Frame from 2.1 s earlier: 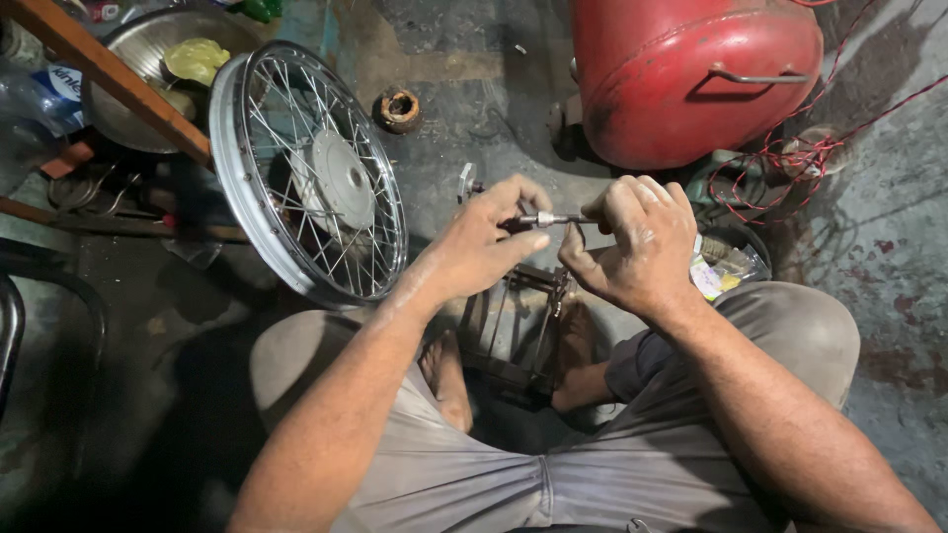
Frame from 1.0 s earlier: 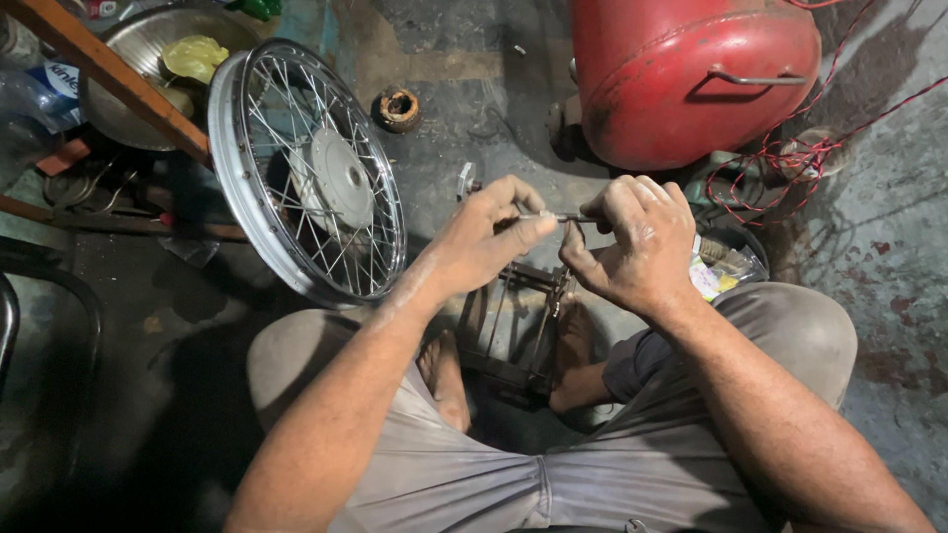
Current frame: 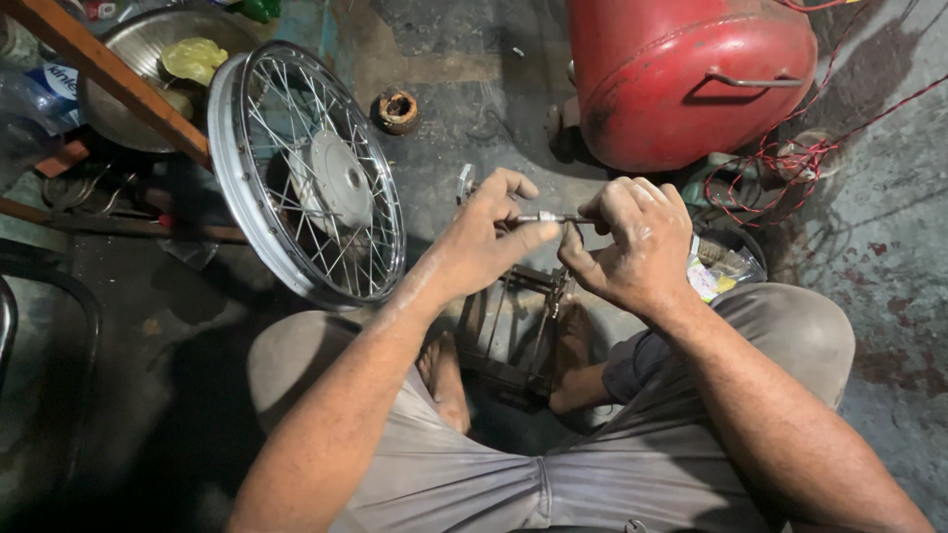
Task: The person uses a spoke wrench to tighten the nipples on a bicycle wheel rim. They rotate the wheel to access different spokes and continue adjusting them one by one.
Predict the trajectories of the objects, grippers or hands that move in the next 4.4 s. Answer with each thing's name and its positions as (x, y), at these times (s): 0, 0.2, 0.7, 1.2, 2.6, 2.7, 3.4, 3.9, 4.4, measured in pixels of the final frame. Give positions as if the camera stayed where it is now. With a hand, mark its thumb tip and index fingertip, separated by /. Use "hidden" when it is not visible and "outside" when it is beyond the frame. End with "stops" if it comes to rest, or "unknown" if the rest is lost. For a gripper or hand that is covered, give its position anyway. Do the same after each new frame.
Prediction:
left hand: (545, 230)/(529, 201) (546, 232)/(539, 219) (549, 250)/(543, 208) (543, 244)/(546, 204) (542, 224)/(542, 229) (547, 231)/(548, 211) (549, 225)/(541, 216) (538, 238)/(542, 202) (548, 225)/(539, 209)

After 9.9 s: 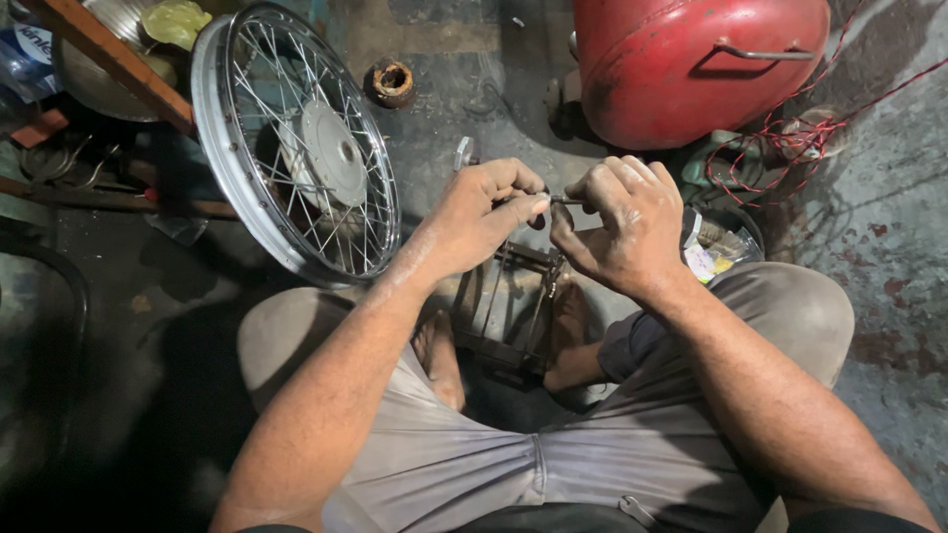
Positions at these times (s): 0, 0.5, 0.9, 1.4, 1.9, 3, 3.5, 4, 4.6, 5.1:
spoked metal wheel: (299, 145) (299, 145) (299, 145) (299, 145) (299, 145) (299, 145) (299, 145) (299, 145) (325, 180) (352, 189)
metal axle rod with spacer: (550, 198) (553, 199) (504, 185) (511, 183) (506, 171) (472, 180) hidden hidden hidden hidden
metal wheel truing stand: (508, 292) (508, 292) (515, 289) (527, 282) (558, 252) (638, 251) (623, 265) (597, 289) stops
left hand: (544, 205)/(541, 201) (547, 207)/(551, 203) (499, 150)/(496, 169) (499, 143)/(498, 163) (501, 130)/(498, 153) (466, 140)/(465, 161) unknown
right hand: (557, 214)/(581, 204) (561, 215)/(580, 197) (589, 246)/(592, 206) (624, 254)/(622, 249) (661, 266)/(670, 259) (733, 233)/(757, 215) unknown

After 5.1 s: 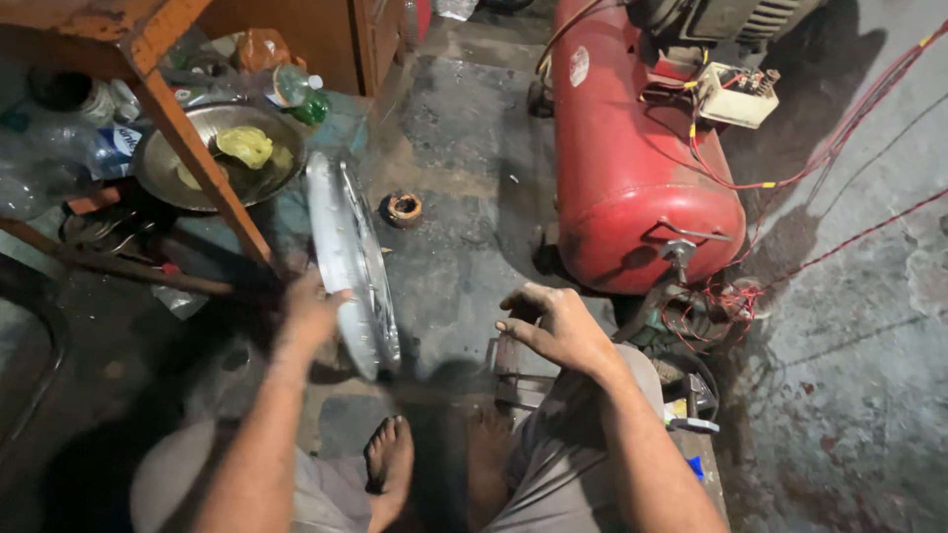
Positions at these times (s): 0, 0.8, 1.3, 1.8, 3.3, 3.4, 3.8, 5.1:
spoked metal wheel: (353, 266) (467, 368) (476, 380) (478, 362) (488, 354) (489, 357) (470, 368) (430, 385)
metal axle rod with spacer: hidden hidden (421, 401) (432, 406) (428, 353) (430, 357) (421, 369) (400, 383)
left hand: (349, 294)/(341, 275) (499, 404)/(484, 405) (442, 352)/(462, 343) (442, 360)/(465, 333) (403, 334)/(390, 344) (405, 338)/(393, 346) (397, 368)/(394, 367) (370, 399)/(367, 399)
right hand: (501, 328)/(510, 307) (501, 306)/(530, 280) (504, 344)/(530, 309) (450, 383)/(442, 347) (568, 288)/(572, 300) (567, 290)/(570, 302) (529, 306)/(525, 318) (466, 319)/(467, 321)

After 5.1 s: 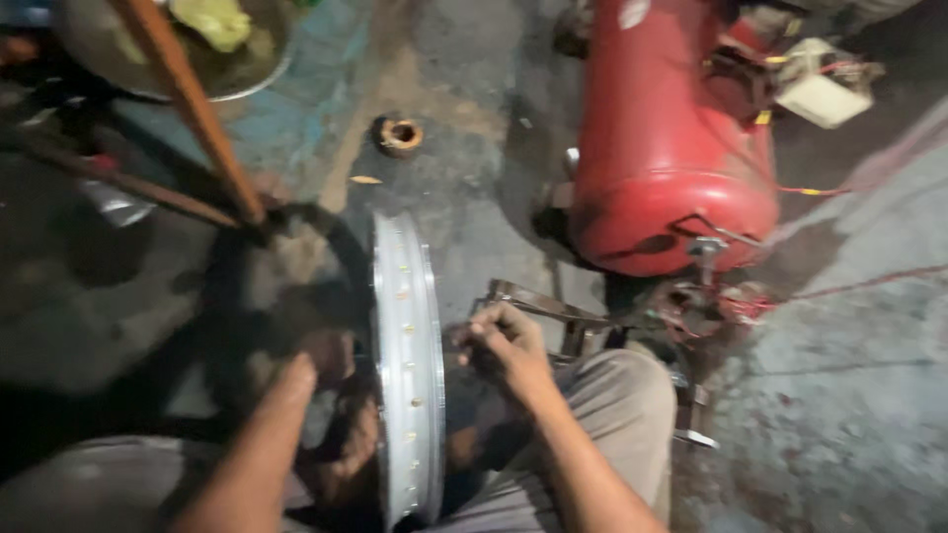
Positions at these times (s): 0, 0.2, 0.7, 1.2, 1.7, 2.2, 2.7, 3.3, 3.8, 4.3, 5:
spoked metal wheel: (409, 370) (408, 364) (388, 336) (380, 342) (386, 361) (384, 362) (384, 358) (381, 362) (393, 349) (385, 361) (388, 360)
metal axle rod with spacer: (373, 353) (369, 353) (426, 341) (424, 348) (421, 355) (419, 354) (420, 352) (418, 361) (428, 345) (423, 356) (420, 353)
left hand: (336, 366)/(333, 364) (334, 361)/(330, 359) (323, 363)/(322, 362) (335, 366)/(339, 358) (344, 363)/(340, 355) (342, 363)/(343, 357) (343, 356)/(341, 352) (342, 350)/(335, 340) stops
right hand: (476, 327)/(476, 330) (469, 328)/(468, 328) (482, 323)/(480, 315) (451, 334)/(454, 338) (428, 342)/(434, 362) (424, 351)/(424, 362) (425, 344)/(429, 365) (424, 347)/(427, 371) (431, 335)/(432, 357) (427, 345)/(435, 366) (425, 344)/(427, 362)

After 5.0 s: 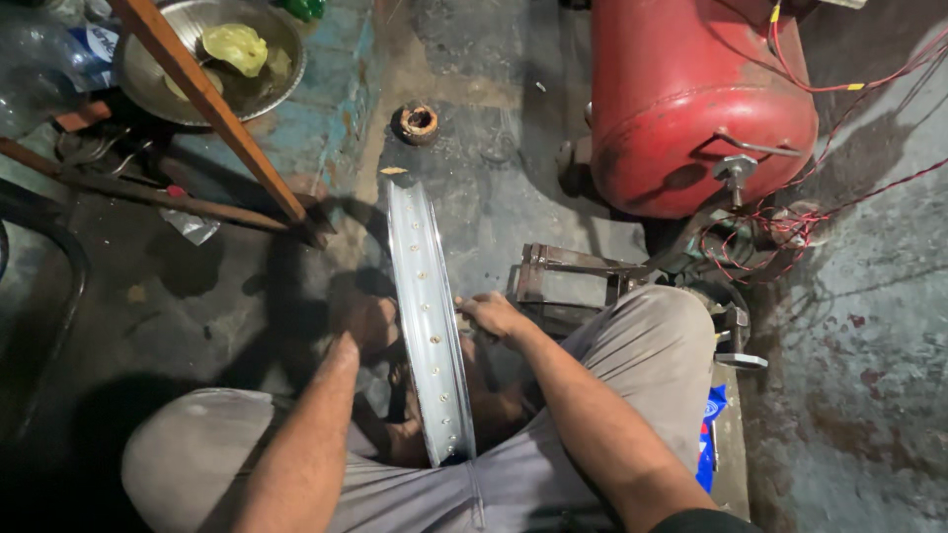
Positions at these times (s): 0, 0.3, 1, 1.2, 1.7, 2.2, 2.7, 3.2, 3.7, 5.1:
spoked metal wheel: (430, 321) (433, 332) (427, 321) (430, 320) (430, 320) (412, 302) (428, 306) (432, 313) (429, 315) (447, 311)
metal axle rod with spacer: (458, 311) (464, 323) (455, 309) (459, 307) (461, 305) (455, 305) (469, 295) (466, 299) (466, 303) (476, 300)
left hand: (388, 320)/(381, 312) (391, 328)/(385, 320) (392, 325)/(385, 315) (390, 316)/(383, 306) (392, 315)/(384, 303) (374, 326)/(368, 312) (394, 320)/(392, 311) (388, 313)/(390, 311) (383, 312)/(384, 309) (405, 308)/(401, 308)
right hand: (459, 300)/(465, 317) (460, 308)/(468, 325) (456, 296)/(464, 317) (458, 300)/(468, 322) (463, 289)/(473, 309) (491, 272)/(490, 276) (479, 291)/(478, 301) (478, 298)/(475, 294) (475, 300)/(481, 307) (475, 296)/(475, 298)

